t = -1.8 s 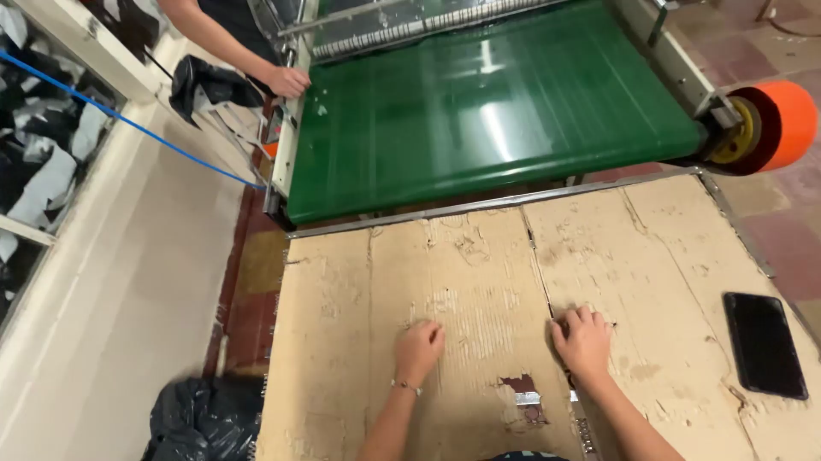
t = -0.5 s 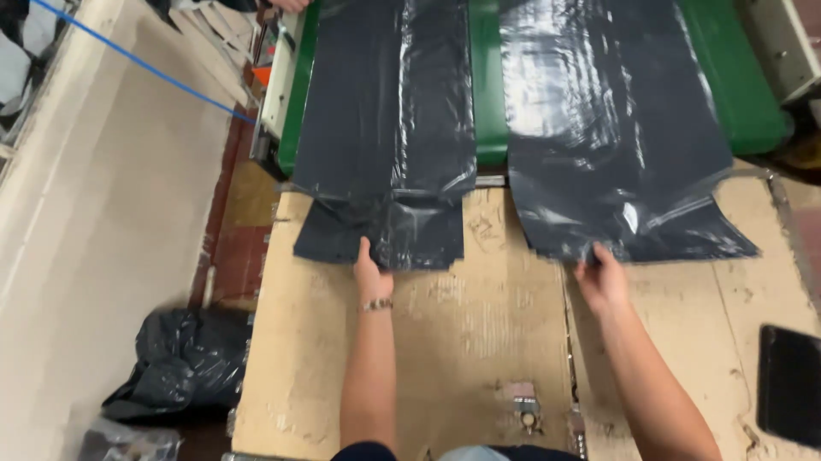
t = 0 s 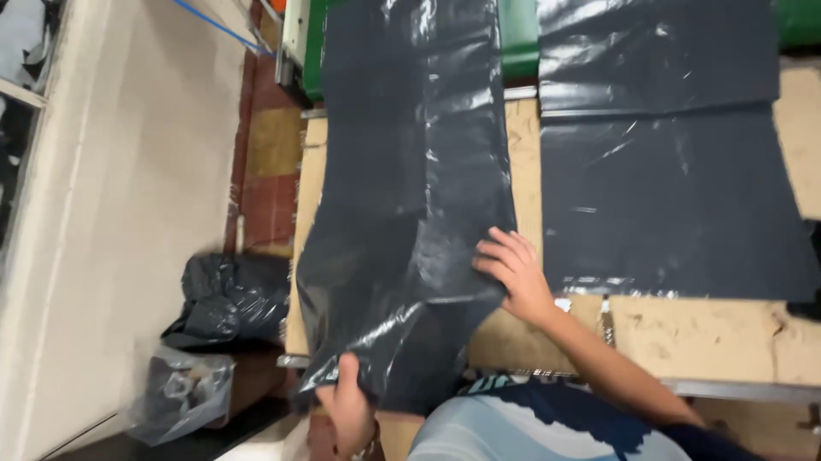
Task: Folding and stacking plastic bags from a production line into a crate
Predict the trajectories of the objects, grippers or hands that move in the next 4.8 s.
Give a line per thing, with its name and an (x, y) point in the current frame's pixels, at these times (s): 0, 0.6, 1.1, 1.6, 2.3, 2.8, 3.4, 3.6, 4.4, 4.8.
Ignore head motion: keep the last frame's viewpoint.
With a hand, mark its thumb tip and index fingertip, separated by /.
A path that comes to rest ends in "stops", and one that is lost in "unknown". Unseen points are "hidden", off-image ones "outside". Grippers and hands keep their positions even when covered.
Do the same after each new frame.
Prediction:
black plastic bag: (408, 192) (405, 225) (425, 201) (429, 197) (428, 195) (426, 205) (431, 196) (431, 196) (430, 258) (425, 263)
left hand: (346, 357)/(331, 355) (326, 210)/(310, 190) (360, 283)/(338, 284) (367, 300)/(361, 311) (355, 307)/(349, 310) (370, 234)/(350, 227) (403, 216)/(384, 193) (432, 227)/(422, 205) (330, 223)/(333, 216) (438, 250)/(422, 220)
right hand: (477, 289)/(475, 263) (507, 175)/(503, 178) (511, 233)/(523, 222) (542, 277)/(540, 265) (537, 264)/(543, 257) (505, 227)/(535, 205) (483, 145)/(517, 131) (481, 131)/(511, 121) (526, 293)/(513, 283) (416, 251)/(415, 218)

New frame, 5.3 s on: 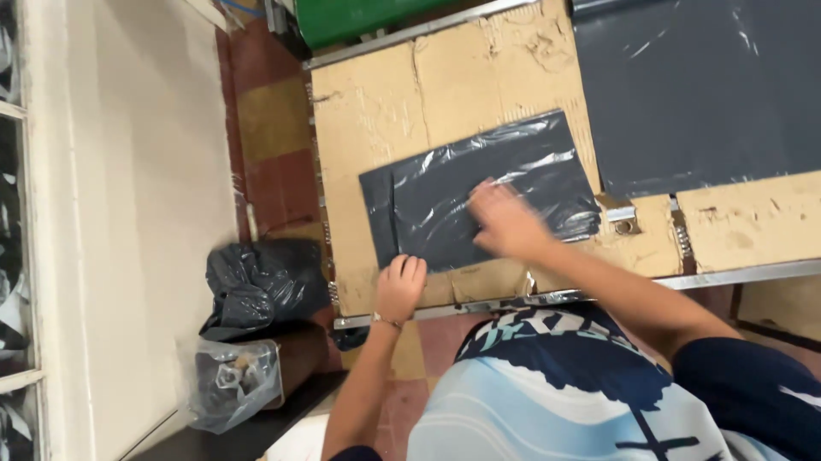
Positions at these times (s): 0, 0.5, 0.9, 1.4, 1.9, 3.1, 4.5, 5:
black plastic bag: (472, 192) (492, 214) (452, 217) (440, 223) stops
black plastic bag: (703, 87) (703, 87) (703, 87) (691, 64) (697, 58) (626, 110) (638, 161) (649, 152)
left hand: (427, 271)/(424, 262) (434, 205)/(455, 219) (400, 214)/(389, 213) (642, 178)/(651, 125) (707, 165)/(706, 158) (557, 85)/(545, 83) (554, 121)/(528, 109) (667, 159)/(647, 113)
right hand: (476, 244)/(471, 202) (521, 250)/(523, 256) (594, 225)/(599, 204) (689, 151)/(705, 141) (729, 202)/(725, 202) (773, 1)/outside outside/(809, 144) (683, 115)/(702, 70)

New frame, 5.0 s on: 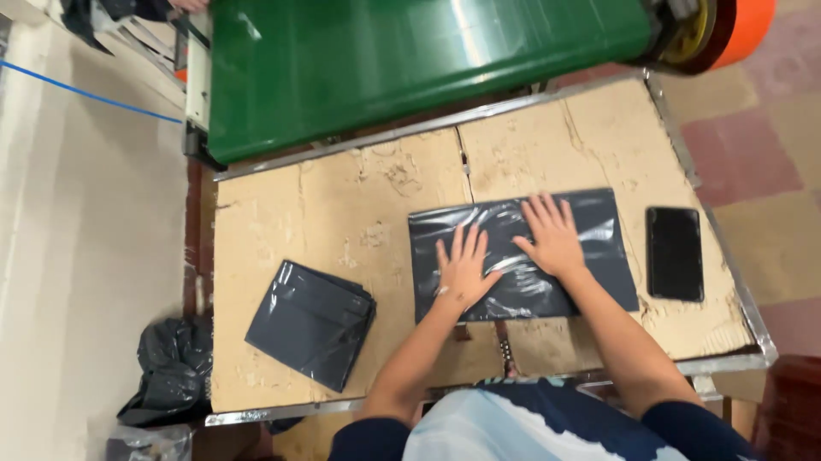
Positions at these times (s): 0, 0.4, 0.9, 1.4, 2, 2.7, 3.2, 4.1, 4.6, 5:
black plastic bag: (312, 324) (312, 324) (312, 324) (312, 324) (312, 324) (312, 324) (314, 336) outside outside outside
black plastic bag: (520, 256) (529, 262) (550, 282) (562, 284) (449, 325) (295, 336) (304, 340) outside outside outside
left hand: (500, 275)/(484, 235) (464, 325)/(460, 324) (492, 240)/(505, 275) (514, 258)/(492, 251) (397, 338)/(381, 320) (283, 302)/(259, 290) (293, 298)/(281, 289) (577, 435)/(582, 433) (586, 414)/(591, 414) (553, 424)/(558, 415)
right hand: (512, 238)/(523, 202) (490, 353)/(481, 294) (562, 331)/(558, 340) (589, 319)/(583, 331) (539, 330)/(523, 312) (334, 353)/(340, 315) (297, 396)/(296, 346) outside outside unknown

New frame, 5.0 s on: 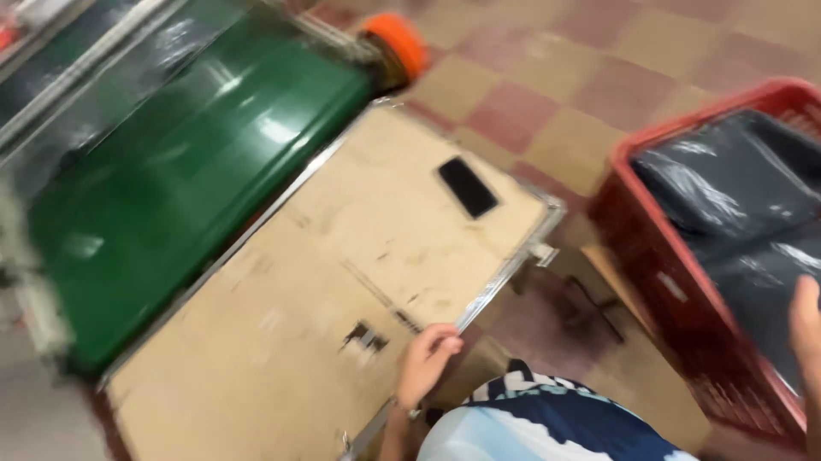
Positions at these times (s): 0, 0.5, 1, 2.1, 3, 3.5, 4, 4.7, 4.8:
black plastic bag: hidden hidden hidden (104, 235) (204, 405) (200, 420) (192, 428) (196, 413) (193, 412)
left hand: (455, 340)/(458, 333) (340, 446)/(343, 435) (287, 457)/(292, 448) (156, 334)/(174, 322) outside outside outside outside outside

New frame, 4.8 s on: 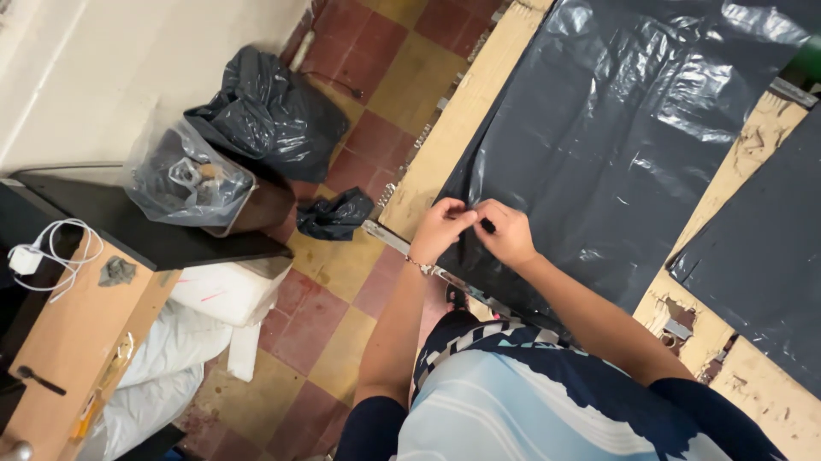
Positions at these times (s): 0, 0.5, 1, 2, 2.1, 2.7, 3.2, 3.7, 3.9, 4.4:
black plastic bag: (616, 160) (621, 165) (609, 176) (605, 182) (611, 181) (609, 181) (623, 170) (625, 168) (623, 171) (618, 170)
left hand: (478, 216)/(464, 210) (477, 227)/(471, 224) (474, 225)/(468, 224) (475, 241)/(469, 220) (467, 229)/(466, 221) (462, 238)/(462, 227) (461, 235)/(459, 230) (467, 222)/(460, 220) (464, 223)/(459, 221) (451, 222)/(455, 223)
right hand: (470, 219)/(476, 222) (481, 214)/(482, 202) (484, 220)/(488, 207) (480, 221)/(486, 211) (487, 216)/(490, 215) (487, 300)/(492, 295) (466, 221)/(464, 216) (465, 227)/(469, 210) (459, 237)/(460, 205) (465, 224)/(478, 222)

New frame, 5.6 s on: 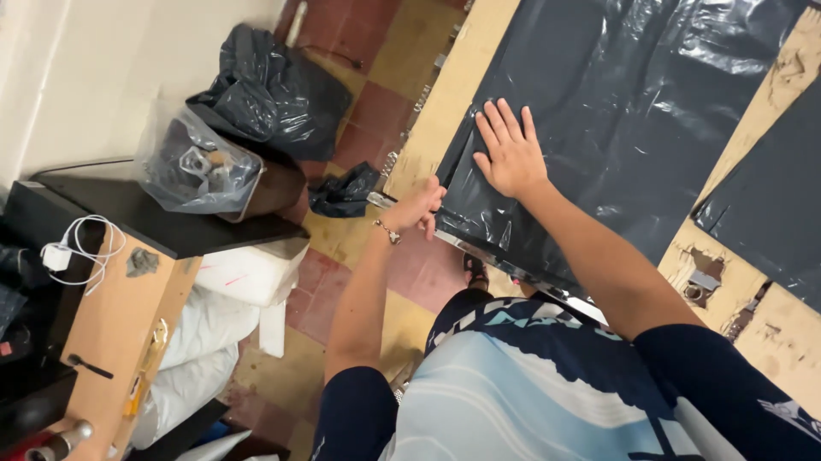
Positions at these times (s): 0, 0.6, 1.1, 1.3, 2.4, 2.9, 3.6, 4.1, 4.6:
black plastic bag: (603, 128) (600, 138) (614, 103) (633, 84) (677, 167) (654, 161) (617, 99) (623, 97) (597, 141)
left hand: (435, 174)/(451, 194) (435, 185)/(442, 213) (430, 194)/(420, 178) (491, 226)/(482, 188) (414, 260)/(440, 246) (527, 3)/outside (537, 16)/(516, 5) (630, 113)/(626, 95) (502, 4)/(513, 26)
right hand: (474, 154)/(478, 114) (473, 154)/(476, 115) (560, 165)/(601, 127) (627, 208)/(694, 195) (754, 338)/(726, 306) outside (746, 37)/(764, 41) (744, 4)/(769, 8) (748, 163)/(750, 144)

